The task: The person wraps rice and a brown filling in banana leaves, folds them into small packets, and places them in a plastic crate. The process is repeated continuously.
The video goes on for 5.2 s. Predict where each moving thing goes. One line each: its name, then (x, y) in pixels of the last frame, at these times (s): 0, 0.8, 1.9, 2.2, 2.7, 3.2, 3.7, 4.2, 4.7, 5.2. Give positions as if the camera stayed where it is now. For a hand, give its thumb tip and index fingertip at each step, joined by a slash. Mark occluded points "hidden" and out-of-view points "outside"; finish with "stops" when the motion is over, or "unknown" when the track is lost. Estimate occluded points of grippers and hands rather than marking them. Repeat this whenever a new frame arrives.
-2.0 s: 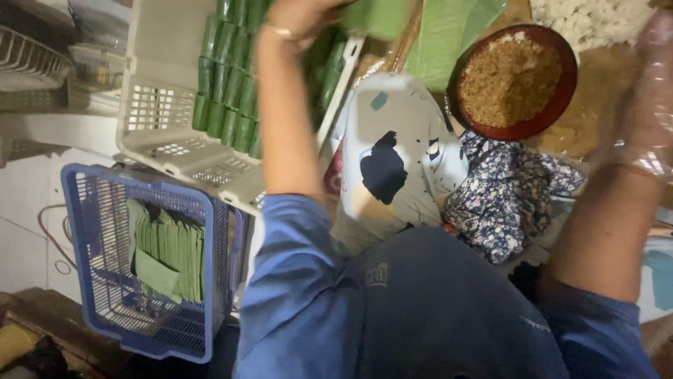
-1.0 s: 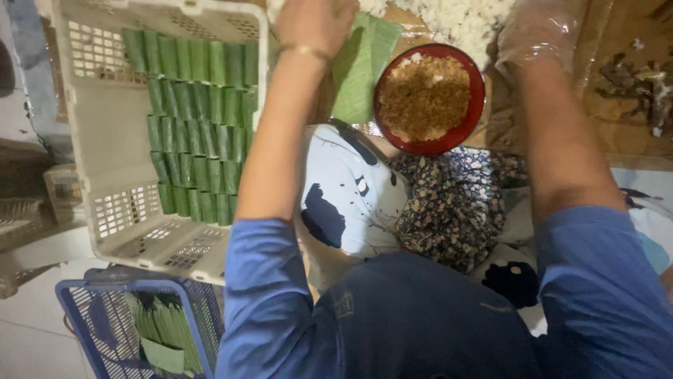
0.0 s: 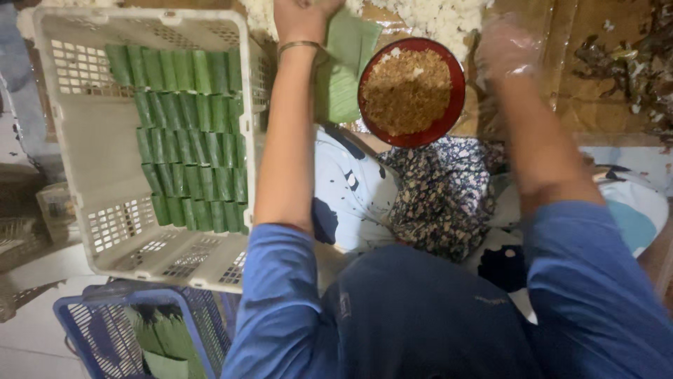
banana leaf packet: (347, 42) (396, 42) (382, 52) (387, 53) (392, 38) (412, 51) (420, 61) (419, 45) (409, 36) (393, 27)
lump of white rice: hidden hidden (382, 47) (388, 40) (384, 28) (410, 42) (421, 53) (413, 44) (403, 34) (393, 23)
left hand: outside/(315, 0) (375, 16)/(373, 12) (340, 18)/(386, 6) (350, 20)/(389, 11) (339, 29)/(377, 12) (378, 27)/(405, 29) (389, 28)/(416, 36) (398, 18)/(413, 24) (392, 19)/outside (366, 11)/(405, 7)
right hand: (479, 28)/(489, 29) (474, 32)/(476, 12) (399, 57)/(384, 29) (415, 46)/(415, 21) (390, 108)/(395, 102) (437, 51)/(436, 37) (440, 41)/(428, 25) (407, 73)/(405, 53) (405, 59)/(401, 44) (402, 53)/(402, 26)

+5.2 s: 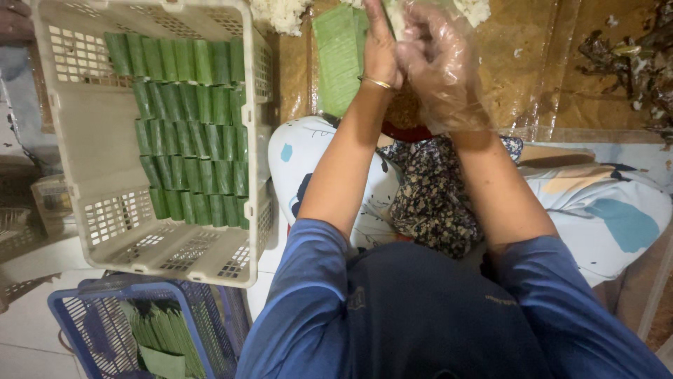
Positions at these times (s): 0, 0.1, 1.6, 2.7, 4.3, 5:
banana leaf packet: (397, 21) (404, 20) (251, 100) (234, 105) stops
banana leaf packet: hidden hidden hidden (353, 50) (399, 35) (393, 43)
left hand: (370, 5)/(408, 2) (387, 7)/outside (243, 91)/(221, 91) (343, 18)/(331, 6) (384, 23)/(379, 18) (362, 9)/(389, 7)
right hand: (407, 46)/(408, 18) (412, 22)/outside (485, 26)/outside (466, 68)/(469, 41) unknown

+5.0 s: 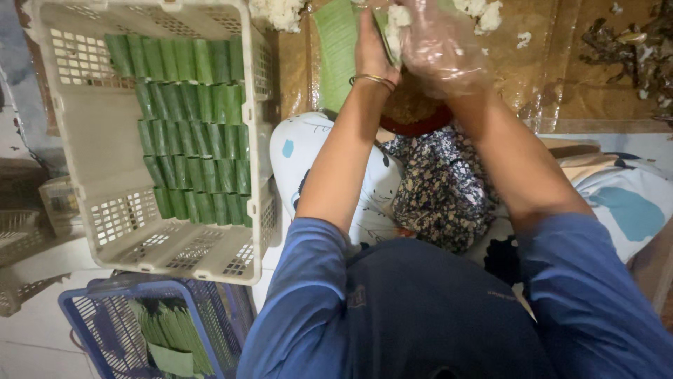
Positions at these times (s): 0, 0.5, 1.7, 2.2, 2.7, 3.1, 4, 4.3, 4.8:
banana leaf packet: (393, 37) (392, 22) (428, 33) (418, 29) (407, 22) (404, 31) outside outside outside
lump of white rice: (399, 26) (389, 13) (419, 45) (410, 31) hidden hidden hidden hidden hidden
left hand: (361, 2)/outside (341, 15)/outside (391, 7)/(428, 19) outside outside/(404, 11) outside/(406, 11) outside (412, 2)/outside outside
right hand: (409, 31)/(415, 4) (397, 103)/(405, 98) (425, 41)/(416, 29) (414, 53)/(413, 14) (407, 47)/(412, 49) (414, 51)/(410, 30) (442, 17)/(446, 12) (412, 31)/(410, 2) (415, 28)/(422, 6)

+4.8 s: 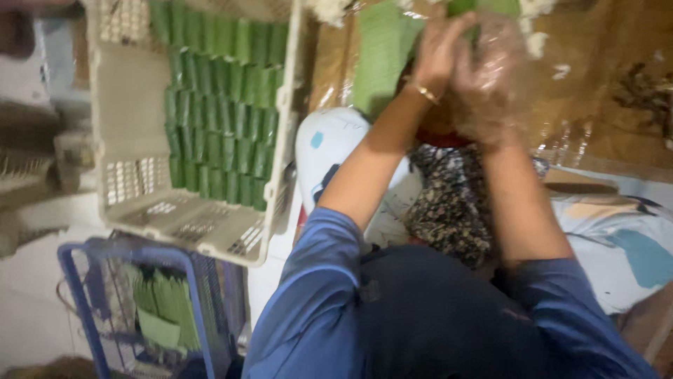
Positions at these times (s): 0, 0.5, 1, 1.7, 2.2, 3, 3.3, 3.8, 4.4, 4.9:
banana leaf packet: (471, 13) (254, 65) (252, 77) (249, 82) stops
banana leaf packet: hidden hidden hidden (388, 55) (385, 55) (434, 50) (415, 42) (431, 38) (448, 35) (459, 39)
lump of white rice: hidden hidden hidden hidden (564, 71) (482, 52) (439, 43) (419, 34) (434, 33) (449, 39)
left hand: (476, 15)/(471, 4) (252, 50)/(246, 40) (259, 85)/(244, 83) (392, 14)/outside (369, 14)/(363, 10) (424, 24)/(416, 20) (388, 6)/outside (380, 16)/(411, 6) (394, 15)/(434, 11) (408, 14)/(429, 35)
right hand: (463, 42)/(476, 21) (502, 25)/outside (577, 32)/(584, 22) (538, 32)/(554, 22) (549, 67)/(563, 53) (543, 49)/(551, 35) (446, 55)/(444, 31) (444, 97)/(452, 88) (418, 110)/(432, 104) (475, 66)/(480, 59)

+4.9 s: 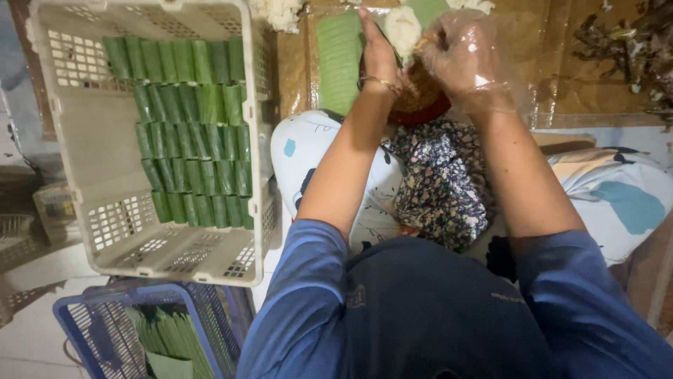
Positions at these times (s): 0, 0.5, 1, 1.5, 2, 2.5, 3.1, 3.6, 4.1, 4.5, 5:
banana leaf packet: (412, 26) (406, 43) (427, 23) (401, 33) (400, 9) (412, 5) (212, 93) (209, 97) (198, 103) stops
lump of white rice: (403, 28) (409, 37) (408, 44) hidden hidden hidden hidden hidden hidden hidden hidden
left hand: (358, 11)/(384, 27) (368, 18)/(379, 29) (391, 8)/(405, 14) (399, 9)/(403, 29) (402, 9)/outside (410, 7)/outside (205, 85)/(187, 86) (223, 97)/(192, 96) (278, 26)/(256, 5) (337, 53)/(327, 22) (319, 23)/(320, 14)
right hand: (430, 49)/(433, 42) (426, 24)/(420, 23) (405, 54)/(400, 43) (407, 52)/(403, 45) (419, 30)/(418, 7) (410, 35)/(416, 9) (452, 16)/(458, 5) (533, 18)/(546, 12) (461, 31)/(461, 15) (478, 6)/outside (476, 9)/outside

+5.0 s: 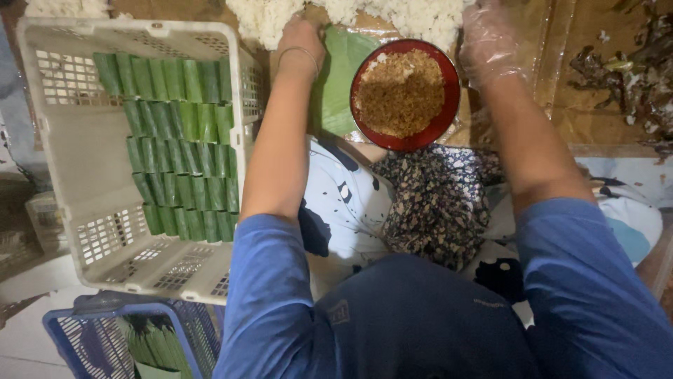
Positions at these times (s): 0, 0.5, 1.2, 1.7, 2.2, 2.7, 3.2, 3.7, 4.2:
banana leaf piece: (342, 65) (344, 50) (381, 50) (399, 48) (383, 46) (383, 46) (408, 50) (405, 51) (402, 56)
lump of white rice: (507, 20) (522, 25) (384, 46) (391, 59) (384, 32) (383, 36) (405, 49) (396, 41) (408, 42)
left hand: (316, 35)/(317, 27) (331, 20)/(334, 15) (346, 17)/(382, 10) (377, 27)/(415, 21) (330, 19)/(363, 2) (341, 21)/(376, 9) (368, 31)/(408, 22) (353, 26)/(377, 21) (363, 21)/(390, 17)
right hand: (475, 28)/(472, 16) (509, 35)/(515, 36) (392, 53)/(381, 30) (394, 59)/(377, 41) (410, 113)/(412, 103) (415, 97)/(415, 94) (410, 61)/(410, 53) (414, 101)/(414, 92) (421, 59)/(428, 59)

